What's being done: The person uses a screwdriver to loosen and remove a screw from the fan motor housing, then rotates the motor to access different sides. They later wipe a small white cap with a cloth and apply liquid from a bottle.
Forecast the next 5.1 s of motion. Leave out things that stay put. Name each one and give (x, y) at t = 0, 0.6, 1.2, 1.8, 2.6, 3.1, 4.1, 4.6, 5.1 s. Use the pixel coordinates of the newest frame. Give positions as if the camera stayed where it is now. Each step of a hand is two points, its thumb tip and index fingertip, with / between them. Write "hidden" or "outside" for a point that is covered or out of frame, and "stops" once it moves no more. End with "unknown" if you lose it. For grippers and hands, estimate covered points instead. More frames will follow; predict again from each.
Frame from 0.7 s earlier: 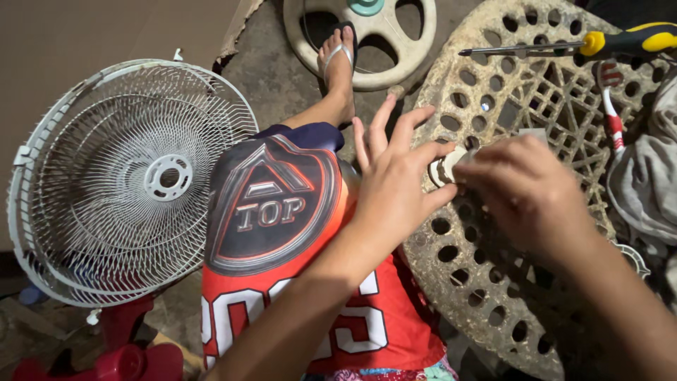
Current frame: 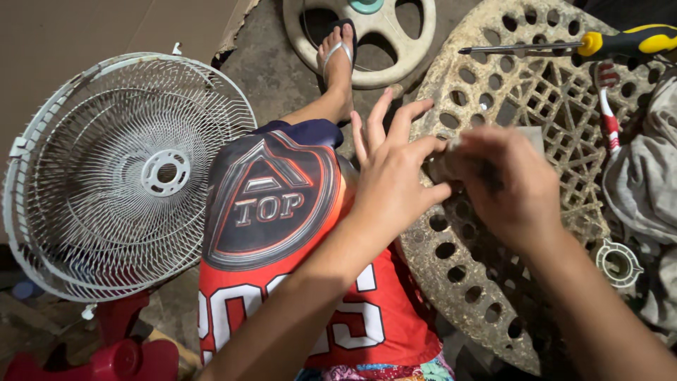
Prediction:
small white plastic cap: (440, 169) (447, 165) (441, 170) (457, 158) (449, 154) (452, 155) (445, 165) (455, 160) (457, 161)
small folded gray scrubbing piece: (453, 162) (468, 163) (451, 159) (554, 172) (464, 147) hidden hidden hidden hidden
left hand: (443, 190)/(444, 156) (447, 190)/(448, 154) (445, 191)/(448, 156) (461, 182)/(454, 142) (455, 178)/(458, 135) (457, 179)/(457, 140) (452, 187)/(454, 151) (453, 189)/(456, 150) (458, 188)/(460, 148)
right hand: (460, 166)/(472, 143) (469, 167)/(487, 147) (459, 168)/(475, 153) (555, 183)/(570, 159) (461, 164)/(465, 141) (470, 160)/(469, 147) (459, 167)/(455, 157) (469, 181)/(465, 167) (476, 176)/(473, 159)

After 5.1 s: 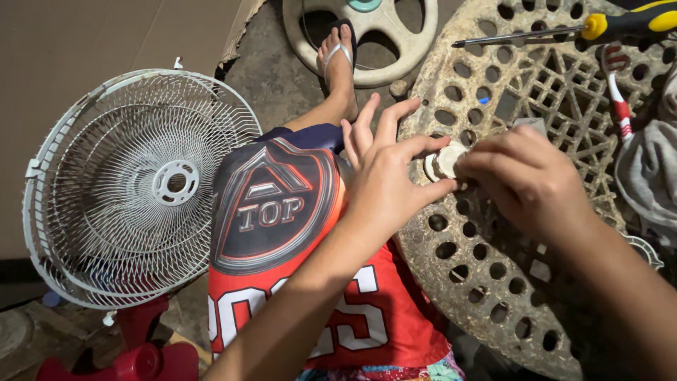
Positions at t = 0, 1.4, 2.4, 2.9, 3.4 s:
small white plastic cap: (445, 162) (467, 167) (477, 163) (470, 169) (476, 172)
left hand: (449, 188)/(447, 149) (469, 187)/(469, 155) (468, 187)/(472, 152) (471, 187)/(473, 152) (478, 195)/(481, 157)
right hand: (465, 175)/(460, 159) (483, 181)/(486, 162) (476, 190)/(475, 168) (486, 179)/(486, 163) (499, 179)/(497, 167)

